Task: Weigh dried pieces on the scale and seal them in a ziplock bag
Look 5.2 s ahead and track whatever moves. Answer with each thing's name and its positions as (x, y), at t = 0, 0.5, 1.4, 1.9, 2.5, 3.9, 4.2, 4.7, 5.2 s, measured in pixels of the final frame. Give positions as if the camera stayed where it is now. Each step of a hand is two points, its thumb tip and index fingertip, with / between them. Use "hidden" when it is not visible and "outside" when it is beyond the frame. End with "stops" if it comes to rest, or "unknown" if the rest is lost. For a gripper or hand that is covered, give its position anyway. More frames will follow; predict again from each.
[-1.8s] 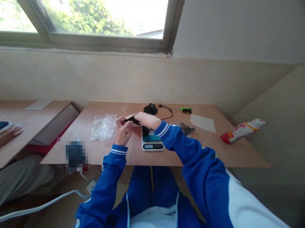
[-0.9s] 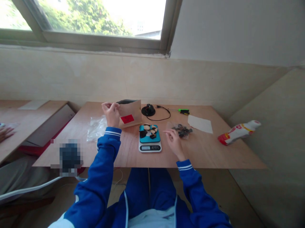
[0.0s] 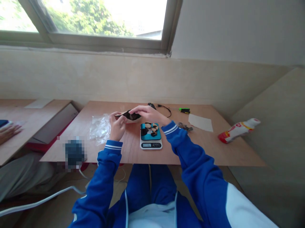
brown paper pouch with red label: (130, 118) (128, 118) (129, 110) stops
clear ziplock bag: hidden hidden (111, 129) (117, 132) (133, 139) (135, 142) (137, 141) (135, 139) (127, 132)
left hand: (126, 120)/(127, 120) (125, 118)/(125, 117) (107, 133)/(107, 134) (117, 140)/(117, 136) (137, 150)/(139, 151) (140, 147)/(142, 149) (143, 146)/(142, 149) (143, 145)/(141, 150) (126, 137)/(121, 136)
right hand: (138, 112)/(130, 114) (133, 116)/(127, 118) (177, 152)/(172, 151) (159, 154)/(154, 152) (142, 151)/(138, 141) (143, 146)/(140, 145) (147, 145)/(144, 145) (145, 145)/(144, 145) (151, 127)/(149, 121)

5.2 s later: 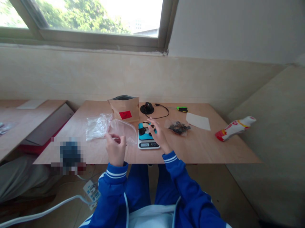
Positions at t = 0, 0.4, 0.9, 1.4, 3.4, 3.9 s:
clear ziplock bag: (123, 132) (125, 132) (128, 127) (136, 127) (145, 130) (145, 125)
bunch of light and dark dried pieces: (147, 129) (147, 129) (147, 128) (154, 116) (147, 126) (149, 130)
left hand: (123, 137)/(118, 137) (123, 134)/(121, 131) (125, 135)/(124, 127) (133, 127)/(132, 124) (143, 123)/(143, 124) (144, 123)/(143, 124)
right hand: (149, 127)/(146, 121) (141, 134)/(140, 127) (143, 126)/(145, 126) (157, 110)/(154, 115) (146, 124)/(145, 124) (147, 123)/(144, 116)

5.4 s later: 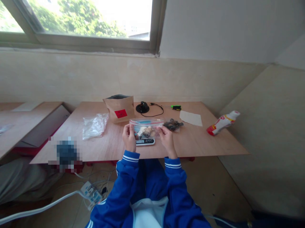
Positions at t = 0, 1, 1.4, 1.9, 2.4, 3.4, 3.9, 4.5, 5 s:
clear ziplock bag: (145, 130) (143, 132) (144, 132) (144, 134) (145, 134) (144, 132) (142, 133) (142, 135) (143, 135)
left hand: (133, 125)/(134, 127) (129, 126)/(132, 127) (128, 125)/(131, 128) (130, 126)/(131, 129) (127, 126)/(129, 130) (127, 124)/(129, 128) (125, 125)/(127, 128) (127, 125)/(128, 129) (134, 128)/(134, 128)
right hand: (157, 128)/(154, 127) (155, 126)/(155, 125) (162, 124)/(160, 126) (160, 123)/(157, 125) (163, 124)/(160, 125) (162, 123)/(158, 125) (157, 125)/(157, 126) (154, 127)/(153, 128) (148, 132)/(148, 132)

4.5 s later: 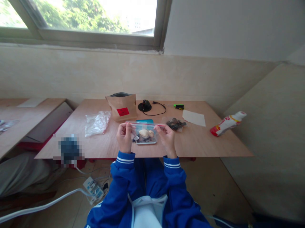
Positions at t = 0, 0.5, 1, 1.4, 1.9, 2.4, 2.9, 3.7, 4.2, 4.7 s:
left hand: (129, 124)/(130, 127) (136, 126)/(136, 127) (143, 130)/(142, 129) (146, 130)/(144, 129) (147, 130)/(145, 129) (145, 128)/(144, 127) (144, 129)/(144, 130) (142, 129)/(142, 131) (137, 127)/(138, 129) (140, 129)/(137, 130)
right hand: (156, 126)/(155, 127) (150, 131)/(150, 132) (152, 129)/(151, 132) (151, 128)/(151, 130) (150, 127)/(150, 129) (150, 127)/(149, 128) (147, 128)/(148, 130) (145, 127)/(143, 129) (143, 130)/(144, 132) (143, 130)/(144, 133)

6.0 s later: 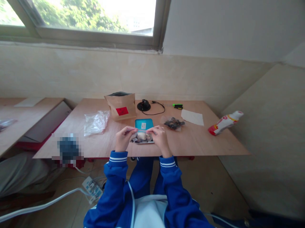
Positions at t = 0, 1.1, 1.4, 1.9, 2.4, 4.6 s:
brown paper pouch with red label: (121, 106) (121, 106) (121, 106) (121, 106) (121, 106) (120, 121)
clear ziplock bag: (142, 136) (136, 135) (142, 135) (171, 118) (173, 122) (173, 123)
bunch of light and dark dried pieces: (142, 137) (136, 138) (141, 138) (172, 121) (174, 124) (173, 123)
left hand: (136, 130)/(136, 130) (119, 125)/(123, 133) (126, 124)/(130, 131) (122, 132)/(127, 133) (115, 124)/(117, 121) (129, 129)/(121, 125)
right hand: (148, 131)/(146, 133) (147, 136)/(146, 130) (146, 138)/(145, 134) (179, 116)/(180, 121) (182, 125)/(185, 123) (122, 128)/(119, 127)

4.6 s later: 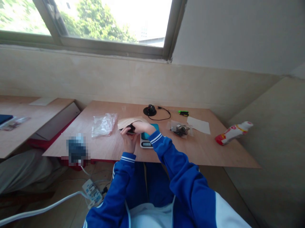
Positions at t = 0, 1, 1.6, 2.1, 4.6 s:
handful of dark dried pieces: hidden hidden (137, 129) (148, 113) hidden
left hand: (137, 133)/(129, 128) (138, 134)/(130, 128) (138, 134)/(131, 125) (134, 126)/(132, 123) (135, 136)/(136, 135)
right hand: (130, 131)/(127, 130) (130, 133)/(127, 133) (136, 130)/(133, 131) (150, 118)/(149, 117) unknown

